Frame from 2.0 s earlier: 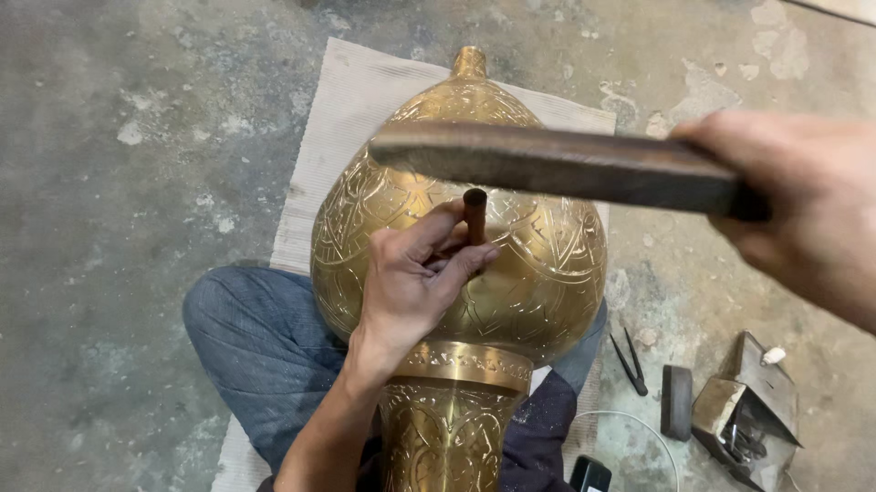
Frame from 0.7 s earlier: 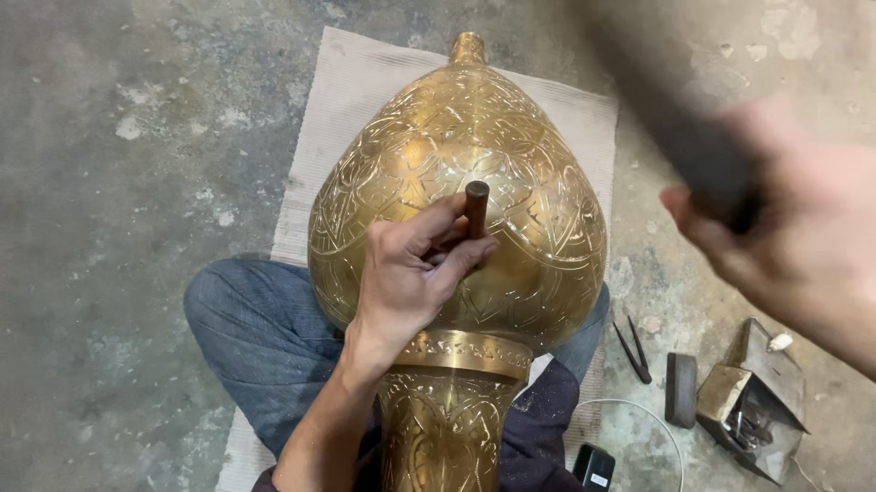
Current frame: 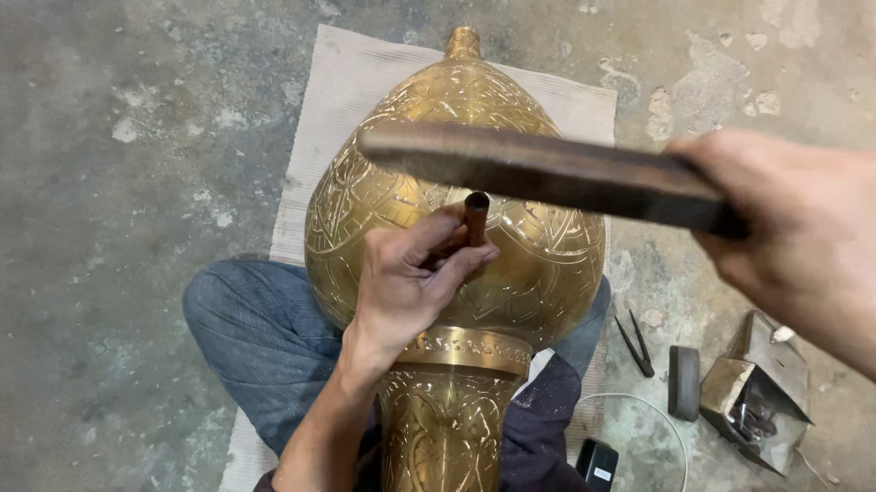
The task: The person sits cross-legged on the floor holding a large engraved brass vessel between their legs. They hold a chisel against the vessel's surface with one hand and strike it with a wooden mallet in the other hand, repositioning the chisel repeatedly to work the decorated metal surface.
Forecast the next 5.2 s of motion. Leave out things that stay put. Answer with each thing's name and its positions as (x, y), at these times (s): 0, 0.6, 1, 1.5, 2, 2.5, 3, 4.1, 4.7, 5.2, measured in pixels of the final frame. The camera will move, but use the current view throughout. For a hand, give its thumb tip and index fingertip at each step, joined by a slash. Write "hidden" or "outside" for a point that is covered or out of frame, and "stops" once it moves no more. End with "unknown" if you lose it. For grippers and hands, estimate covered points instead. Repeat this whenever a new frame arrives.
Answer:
small orange-brown chisel: (475, 224) (477, 225) (478, 226) (480, 221) (483, 232) (484, 232) (487, 232) (496, 242) (497, 252) (487, 269)
dark wooden bat-shaped mallet: (561, 175) (563, 173) (783, 106) (576, 159) (567, 199) (772, 138) (608, 158) (578, 200) (641, 182) (562, 246)
left hand: (484, 247)/(482, 237) (485, 248)/(484, 233) (486, 250)/(482, 232) (491, 244)/(485, 235) (488, 250)/(488, 247) (485, 254)/(494, 220) (488, 256)/(497, 232) (488, 262)/(502, 248) (491, 271)/(503, 254) (490, 278)/(500, 269)
right hand: (682, 200)/(663, 167) (682, 214)/(667, 170) (669, 198)/(668, 160) (695, 189)/(672, 154) (674, 211)/(646, 182) (696, 248)/(700, 218) (709, 216)/(696, 173) (679, 233)/(664, 196) (685, 251)/(698, 207) (677, 263)/(659, 234)

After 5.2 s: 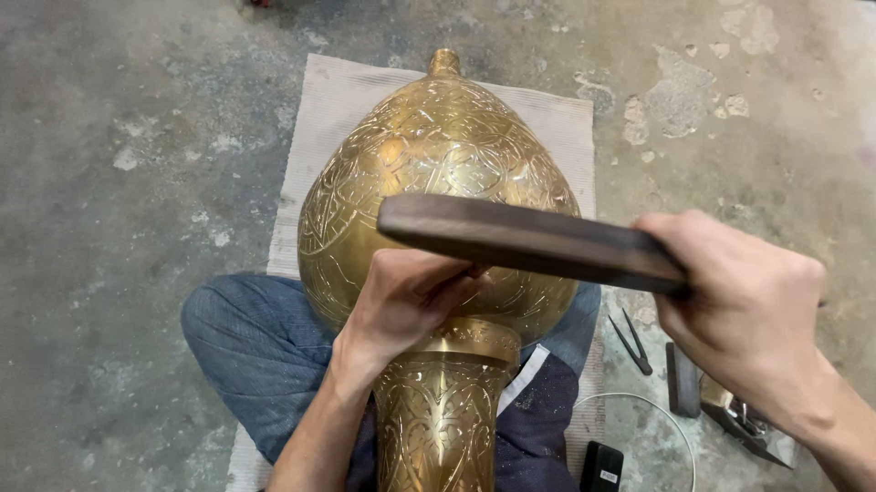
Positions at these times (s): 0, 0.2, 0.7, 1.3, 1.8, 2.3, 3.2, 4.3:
small orange-brown chisel: (478, 271) (481, 265) (481, 259) (429, 245) (485, 175) (526, 211) (536, 232) (544, 228)
dark wooden bat-shaped mallet: (547, 243) (541, 243) (589, 262) (595, 290) (637, 293) (573, 288) (651, 286) (685, 295)
left hand: (481, 279)/(490, 270) (478, 275)/(486, 273) (476, 275)/(487, 254) (450, 257)/(444, 265) (493, 208)/(497, 182) (509, 242)/(552, 202) (522, 259)/(562, 228) (529, 256)/(556, 237)
right hand: (657, 253)/(636, 224) (659, 281)/(638, 240) (666, 309)/(664, 258) (591, 346)/(608, 318) (587, 336)/(597, 314) (573, 338)/(599, 298) (632, 331)/(665, 289) (678, 330)/(700, 278)

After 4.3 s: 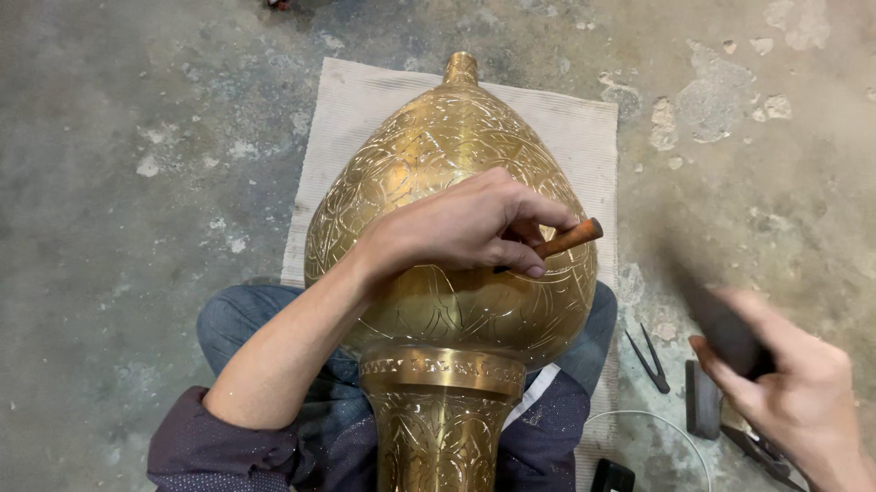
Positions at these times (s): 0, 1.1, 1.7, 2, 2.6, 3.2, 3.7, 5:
small orange-brown chisel: (558, 243) (563, 242) (563, 241) (563, 243) (562, 243) (561, 246) (566, 248) (553, 261)
dark wooden bat-shaped mallet: (709, 314) (694, 291) (711, 293) (702, 288) (709, 285) (703, 283) (864, 288) (697, 298)
left hand: (542, 272)/(571, 253) (549, 272)/(583, 250) (546, 269)/(577, 247) (546, 272)/(566, 255) (548, 271)/(571, 249) (551, 278)/(577, 245) (550, 282)/(570, 256) (540, 289)/(559, 265)
right hand: (699, 350)/(725, 297) (724, 365)/(733, 301) (744, 355)/(771, 299) (750, 345)/(772, 304) (750, 344)/(777, 288) (751, 348)/(769, 293) (767, 344)/(780, 298) (744, 355)/(767, 306)

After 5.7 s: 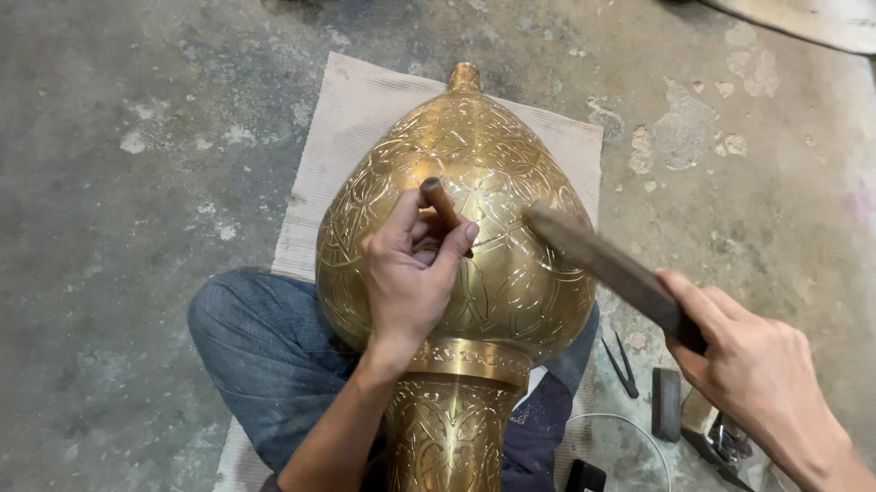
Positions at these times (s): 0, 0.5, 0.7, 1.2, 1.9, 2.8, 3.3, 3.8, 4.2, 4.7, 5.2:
small orange-brown chisel: (448, 212) (455, 220) (460, 234) (450, 224) (455, 226) (467, 231) (469, 235) (469, 237) (472, 244) stops
dark wooden bat-shaped mallet: (623, 277) (642, 187) (573, 186) (557, 138) (600, 146) (595, 149) (585, 189) (661, 164) (572, 187) (554, 204) (654, 132)
left hand: (468, 217)/(452, 214) (474, 229)/(463, 205) (475, 229)/(465, 210) (474, 231)/(463, 223) (478, 241)/(466, 223) (481, 248)/(472, 226) (484, 257)/(478, 239) (483, 257)/(479, 246) (484, 265)/(480, 247) (485, 271)/(482, 255) (483, 275)/(483, 247)
right hand: (673, 337)/(668, 270) (714, 234)/(694, 165) (667, 178)/(631, 133) (641, 125)/(597, 86) (653, 142)/(599, 89) (674, 175)/(629, 129) (676, 205)/(639, 157) (679, 205)/(653, 141) (661, 216)/(632, 163) (662, 240)/(617, 175) (646, 207)/(643, 175)

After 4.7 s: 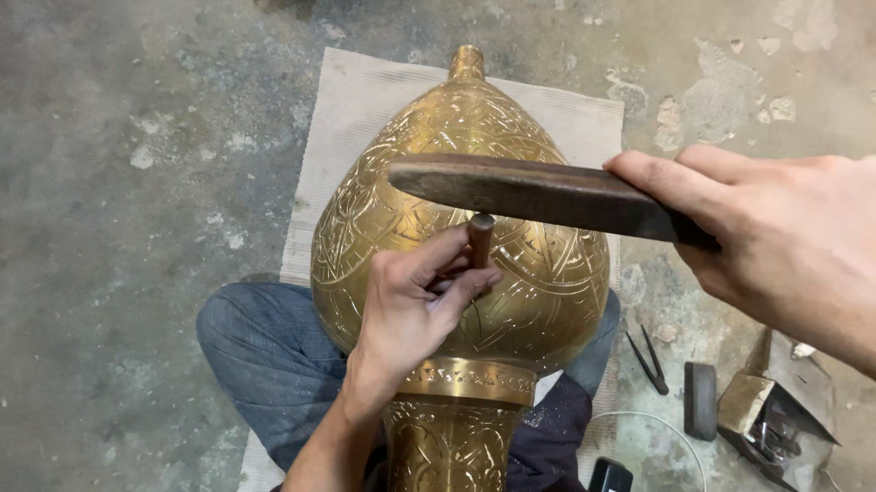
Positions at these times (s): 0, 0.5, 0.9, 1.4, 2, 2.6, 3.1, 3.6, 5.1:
small orange-brown chisel: (479, 246) (479, 248) (481, 256) (487, 268) (488, 274) (489, 276) hidden hidden hidden
dark wooden bat-shaped mallet: (564, 195) (671, 112) (547, 205) (547, 228) (549, 230) (587, 195) (627, 301) (549, 353) (559, 366)
left hand: (490, 271)/(486, 254) (487, 276)/(487, 247) (488, 281)/(481, 264) (491, 286)/(489, 276) (491, 295)/(491, 278) (485, 295)/(491, 275) (303, 421)/(299, 421) (232, 454)/(229, 440) outside
right hand: (686, 230)/(633, 159) (665, 196)/(659, 161) (675, 230)/(635, 179) (647, 233)/(606, 189) (653, 239)/(634, 202) (664, 256)/(663, 194) (590, 326)/(608, 307) (528, 357)/(541, 337) (535, 358)/(548, 334)

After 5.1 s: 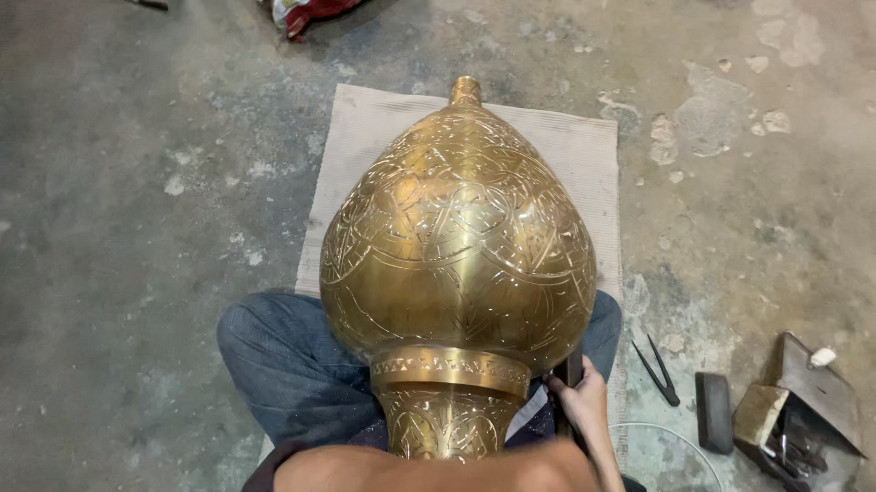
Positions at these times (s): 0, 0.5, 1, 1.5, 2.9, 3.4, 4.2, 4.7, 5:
small orange-brown chisel: hidden (468, 337) (478, 214) (498, 229) (564, 278) (575, 289) (573, 301) (508, 221) (493, 219)
dark wooden bat-shaped mallet: (571, 383) (571, 401) (609, 366) (626, 305) (691, 336) (821, 365) (845, 413) (651, 299) (662, 232)
left hand: outside (494, 376)/(482, 355) (491, 236)/(491, 210) (501, 254)/(517, 195) (540, 300)/(600, 272) (553, 310)/(608, 294) (543, 321)/(596, 312) (520, 242)/(520, 210) (505, 239)/(505, 185)
right hand: (547, 374)/(559, 350) (546, 374)/(558, 353) (571, 386)/(577, 382) (631, 350)/(651, 341) (685, 384)/(718, 364) (695, 398)/(732, 390) (697, 390)/(740, 386) (687, 348)/(694, 318) (725, 282)/(727, 258)

